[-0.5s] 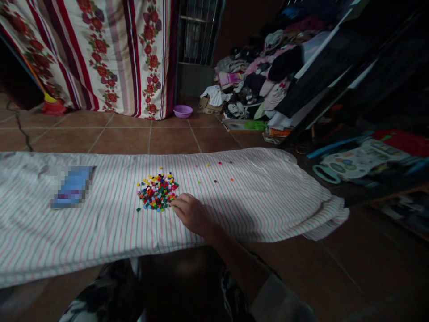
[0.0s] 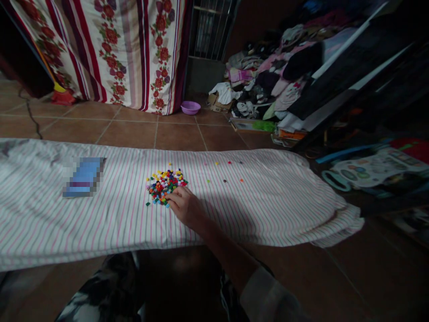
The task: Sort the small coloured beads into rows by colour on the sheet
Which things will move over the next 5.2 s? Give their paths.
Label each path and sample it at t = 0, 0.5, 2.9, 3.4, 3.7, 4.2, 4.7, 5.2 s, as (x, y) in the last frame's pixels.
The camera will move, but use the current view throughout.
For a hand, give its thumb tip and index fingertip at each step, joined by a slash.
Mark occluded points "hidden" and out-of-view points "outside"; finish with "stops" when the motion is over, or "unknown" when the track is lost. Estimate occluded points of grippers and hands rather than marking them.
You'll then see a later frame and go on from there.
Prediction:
right hand: (169, 201)/(165, 200) (166, 196)/(162, 195) (256, 182)/(254, 181) (259, 183)/(253, 179) (264, 182)/(258, 176) (202, 199)/(197, 196) (175, 209)/(172, 209) (168, 208)/(167, 208)

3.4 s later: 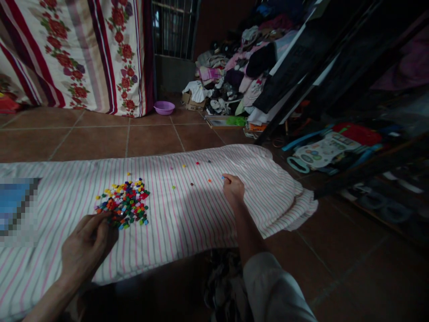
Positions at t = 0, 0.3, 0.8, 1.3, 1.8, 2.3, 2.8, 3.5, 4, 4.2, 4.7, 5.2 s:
left hand: (105, 221)/(109, 216) (103, 219)/(108, 215) (93, 222)/(102, 215) (98, 222)/(108, 219) (103, 223)/(111, 218) (103, 220)/(113, 213) (101, 219)/(116, 206) (107, 228)/(125, 217) (101, 218)/(114, 207) stops
right hand: (227, 180)/(221, 176) (230, 179)/(226, 173) (162, 209)/(157, 206) (132, 227)/(129, 227) (123, 227)/(123, 227) (129, 220)/(127, 221) (135, 210)/(128, 211) (132, 203)/(125, 202) (130, 202)/(122, 202) (132, 202)/(123, 205) (132, 206)/(122, 207) (126, 209)/(119, 209)

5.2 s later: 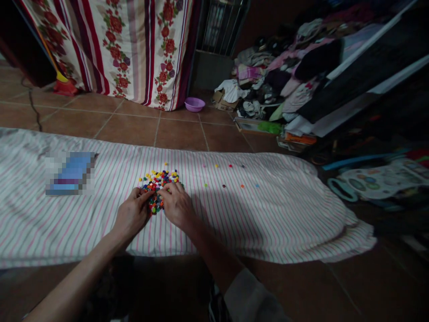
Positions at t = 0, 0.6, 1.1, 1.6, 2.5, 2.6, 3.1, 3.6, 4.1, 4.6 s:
left hand: (144, 200)/(153, 192) (144, 200)/(155, 191) (143, 186)/(149, 180) (152, 187)/(156, 186) (150, 193)/(160, 188) (150, 192)/(160, 188) (148, 193)/(159, 189) (149, 193)/(159, 188) (151, 191)/(158, 189) (166, 199)/(166, 186)
right hand: (163, 197)/(156, 195) (171, 190)/(162, 183) (166, 193)/(155, 192) (165, 186)/(157, 183) (162, 189)/(159, 188) (162, 189)/(160, 190) (162, 188)/(155, 185) (161, 187)/(157, 188) (161, 186)/(158, 188) (167, 182)/(164, 184)

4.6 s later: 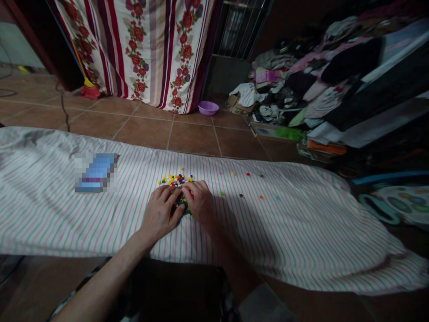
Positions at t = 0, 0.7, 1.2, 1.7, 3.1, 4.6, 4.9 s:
left hand: (183, 205)/(183, 192) (188, 219)/(192, 203) stops
right hand: (184, 188)/(181, 190) (226, 213)/(224, 213) (231, 220)/(226, 220) (234, 223)/(227, 223) (197, 207)/(191, 206) (193, 206)/(187, 206) (180, 211)/(177, 210)

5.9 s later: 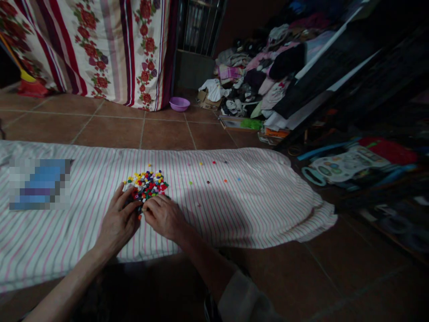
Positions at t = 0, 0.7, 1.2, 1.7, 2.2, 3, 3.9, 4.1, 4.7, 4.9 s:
left hand: (135, 211)/(143, 205) (136, 210)/(146, 202) (138, 210)/(144, 203) (137, 208)/(142, 202) (130, 205)/(140, 200) (130, 206)/(142, 197) (119, 206)/(131, 205) (119, 207)/(130, 205) (120, 206)/(131, 206) (123, 207)/(131, 206)
right hand: (144, 211)/(144, 212) (199, 198)/(196, 197) (221, 204)/(219, 203) (220, 206)/(218, 202) (216, 193)/(215, 196) (151, 200)/(149, 201) (132, 212)/(131, 210) (133, 211)/(133, 212) stops

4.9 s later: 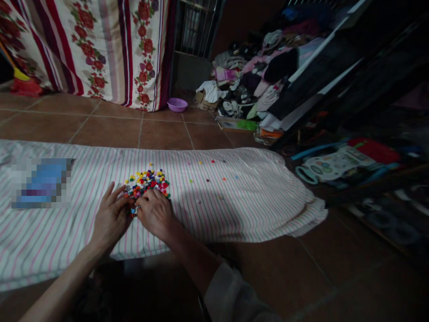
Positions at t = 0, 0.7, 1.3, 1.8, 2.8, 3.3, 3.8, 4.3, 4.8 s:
left hand: (126, 205)/(133, 204) (126, 205)/(133, 199) (132, 208)/(135, 202) (129, 205)/(133, 202) (129, 204)/(133, 201) (129, 204)/(133, 201) (129, 206)/(135, 198) (117, 207)/(124, 198) (117, 208)/(123, 200)
right hand: (138, 207)/(137, 207) (130, 212)/(130, 212) (157, 207)/(159, 207) (227, 192)/(222, 189) (241, 201)/(240, 199) (223, 189)/(220, 190) (169, 199)/(165, 198) (165, 196)/(160, 193) (165, 195)/(159, 194)

